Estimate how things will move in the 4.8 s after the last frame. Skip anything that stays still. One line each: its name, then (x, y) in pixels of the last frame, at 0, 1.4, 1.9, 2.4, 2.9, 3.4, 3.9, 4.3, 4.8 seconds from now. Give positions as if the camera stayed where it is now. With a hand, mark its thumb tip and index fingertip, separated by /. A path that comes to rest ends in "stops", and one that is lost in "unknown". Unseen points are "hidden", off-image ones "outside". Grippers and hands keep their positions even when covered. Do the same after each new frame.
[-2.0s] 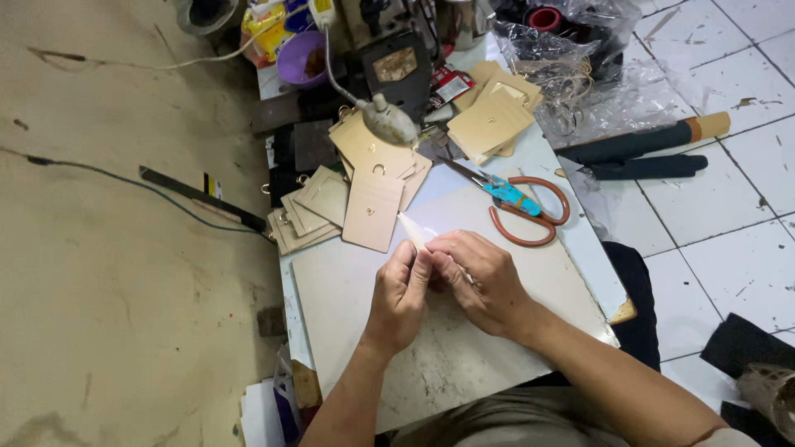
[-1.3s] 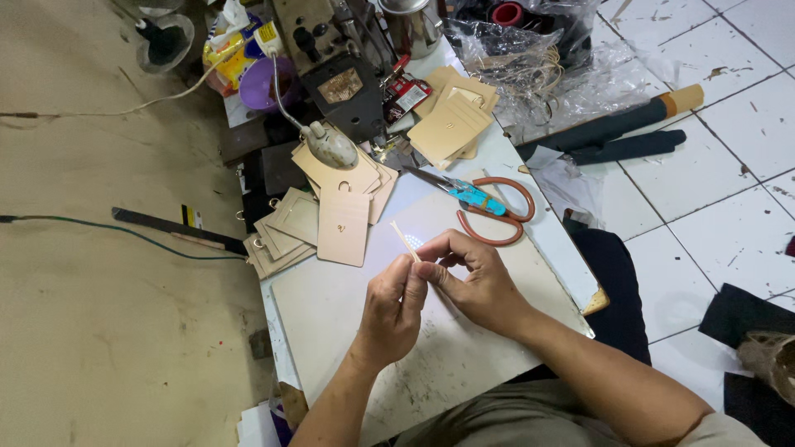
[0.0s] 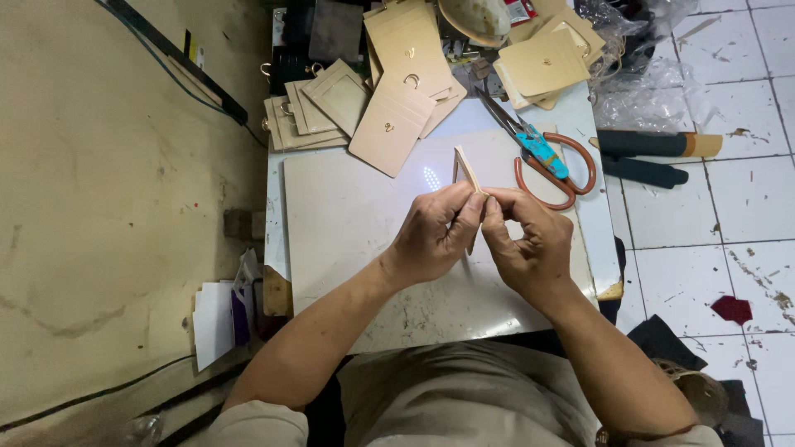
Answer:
beige leather card holder: (470, 186) (462, 176) (462, 183) (461, 189) (466, 203) (477, 207) (482, 222) (477, 224) (467, 213)
left hand: (475, 189)/(470, 226) (469, 189)/(461, 209) (467, 197)/(462, 221) (474, 202)/(454, 235) (466, 226)/(469, 250) (478, 230)/(477, 252) (494, 249)/(482, 270) (481, 241)/(469, 266) (480, 233)/(468, 260)
right hand: (495, 201)/(482, 191) (479, 196)/(468, 189) (478, 198)/(469, 192) (476, 207)/(465, 214) (483, 233)/(469, 211) (497, 225)/(481, 228) (505, 213)/(497, 227) (490, 243)/(478, 232) (490, 248)/(476, 229)

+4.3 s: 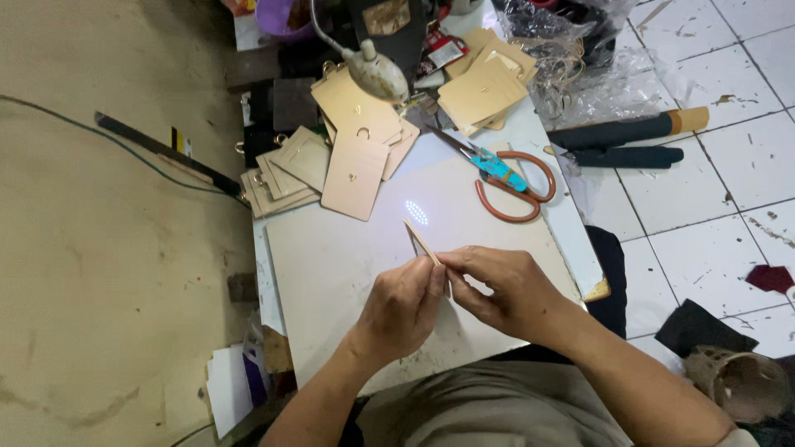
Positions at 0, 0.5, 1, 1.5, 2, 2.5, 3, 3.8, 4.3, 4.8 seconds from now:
beige leather card holder: (430, 253) (419, 245) (420, 246) (414, 244) (411, 249) (413, 255) (409, 258) (411, 250) (405, 247) (414, 237)
left hand: (438, 268)/(435, 293) (434, 261)/(433, 287) (437, 264)/(430, 289) (421, 251)/(430, 284) (432, 263)/(429, 287) (432, 268)/(431, 295) (426, 271)/(428, 295) (435, 267)/(429, 292) (423, 261)/(431, 292) (429, 249)/(434, 281)
right hand: (443, 270)/(428, 262) (446, 273)/(428, 259) (444, 268)/(433, 262) (446, 253)/(427, 251) (433, 268)/(419, 262) (439, 270)/(426, 270) (432, 269)/(416, 269) (444, 253)/(437, 262) (438, 255)/(423, 255) (445, 231)/(442, 252)

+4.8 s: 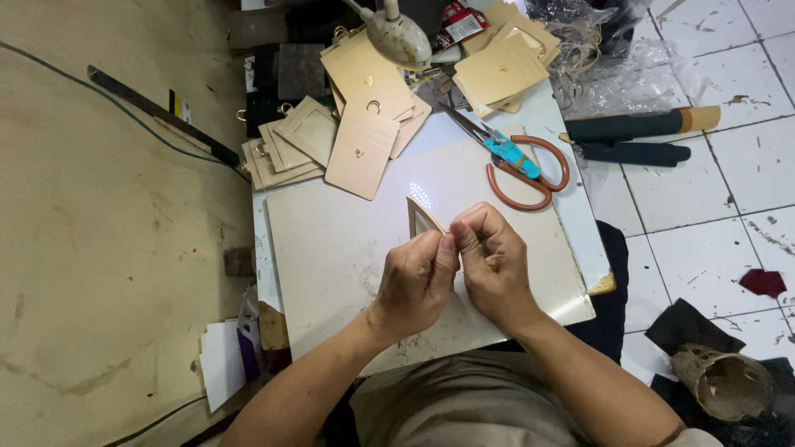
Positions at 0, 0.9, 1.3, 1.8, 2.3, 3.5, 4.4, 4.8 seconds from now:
beige leather card holder: (427, 222) (411, 240) (396, 242) (414, 229) (424, 228) (406, 240) (408, 242) (420, 229)
left hand: (443, 236)/(444, 270) (429, 251)/(433, 281) (415, 255)/(433, 257) (440, 241)/(444, 267) (456, 243)/(445, 268) (422, 257)/(421, 279) (433, 260)/(421, 272) (439, 242)/(439, 264)
right hand: (461, 218)/(455, 240) (437, 237)/(427, 246) (440, 238)/(418, 248) (447, 223)/(444, 235) (460, 212)/(457, 234) (436, 236)/(432, 249) (424, 240)/(414, 247) (446, 223)/(438, 244)

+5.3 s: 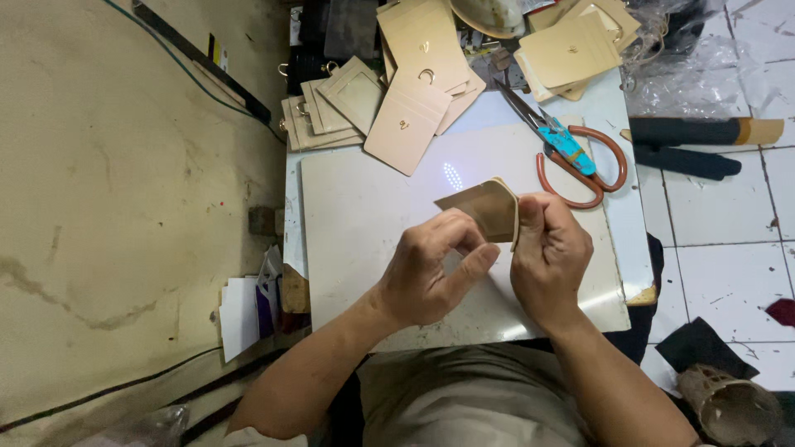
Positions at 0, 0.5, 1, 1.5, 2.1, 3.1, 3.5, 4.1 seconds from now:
beige leather card holder: (488, 211) (463, 210) (470, 202) (472, 204) (465, 210) (477, 215) (473, 217) (469, 220)
left hand: (494, 244)/(477, 263) (497, 228)/(473, 248) (491, 219)/(471, 245) (481, 219)/(462, 246) (491, 234)/(476, 252) (506, 246)/(491, 253) (500, 249)/(486, 256) (500, 250)/(486, 261)
right hand: (528, 194)/(514, 231) (490, 229)/(469, 203) (494, 208)/(478, 221) (496, 194)/(486, 230) (503, 222)/(488, 227) (522, 214)/(508, 217) (501, 227)/(495, 217) (508, 214)/(500, 232)

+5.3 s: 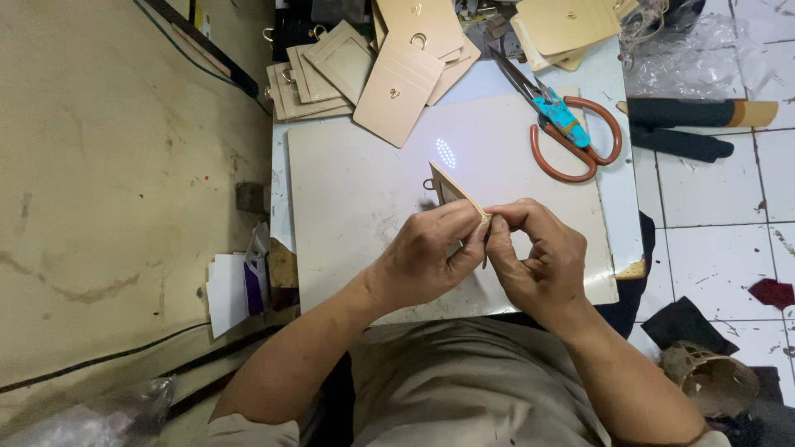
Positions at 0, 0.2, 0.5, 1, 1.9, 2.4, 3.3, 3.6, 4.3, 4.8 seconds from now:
beige leather card holder: (465, 200) (457, 202) (449, 199) (446, 192) (449, 200) (450, 195) (464, 183) (464, 182) (463, 184) (455, 188)
left hand: (483, 228)/(466, 248) (469, 212)/(463, 249) (461, 211)/(456, 243) (458, 206)/(451, 231) (479, 232)/(462, 235) (477, 228)/(469, 234) (502, 206)/(486, 223) (498, 207)/(485, 227) (484, 197)/(467, 216) (469, 208)/(462, 226)
right hand: (500, 215)/(487, 213) (491, 222)/(473, 214) (471, 224)/(457, 211) (467, 207)/(456, 207) (469, 209)/(461, 220) (478, 219)/(471, 197) (527, 175)/(509, 195) (504, 190)/(497, 190) (500, 198)/(493, 207) (469, 209)/(460, 193)

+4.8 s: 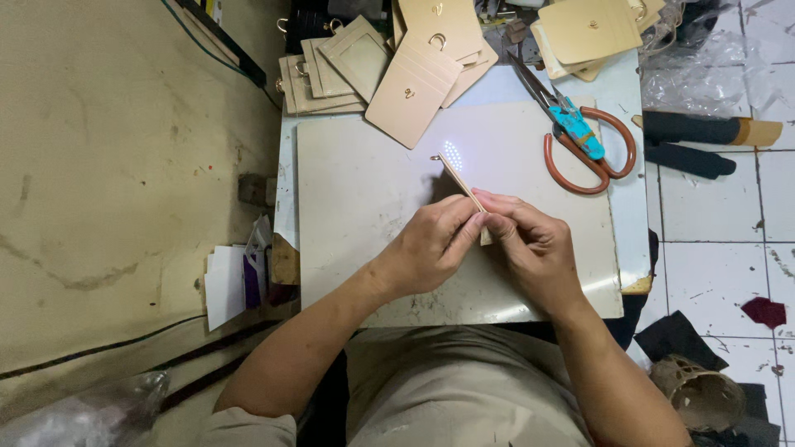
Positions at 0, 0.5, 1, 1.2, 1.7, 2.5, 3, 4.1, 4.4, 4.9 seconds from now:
beige leather card holder: (470, 195) (459, 198) (456, 203) (473, 206) (492, 175) (503, 195) (488, 190) (500, 204) (499, 200) (486, 194)
left hand: (484, 216)/(474, 234) (484, 221)/(469, 238) (470, 213)/(454, 238) (475, 217)/(457, 240) (485, 186)/(479, 192) (484, 187)/(477, 201) (483, 172)/(482, 179) (493, 182)/(486, 192) (491, 179)/(490, 191) (478, 165)/(487, 152)
right hand: (482, 217)/(473, 200) (499, 198)/(484, 215) (460, 222)/(450, 199) (501, 189)/(484, 206) (506, 190)/(492, 179) (525, 176)/(506, 187) (499, 189)/(490, 181) (513, 173)/(510, 194) (513, 175)/(510, 187) (496, 187)/(494, 162)

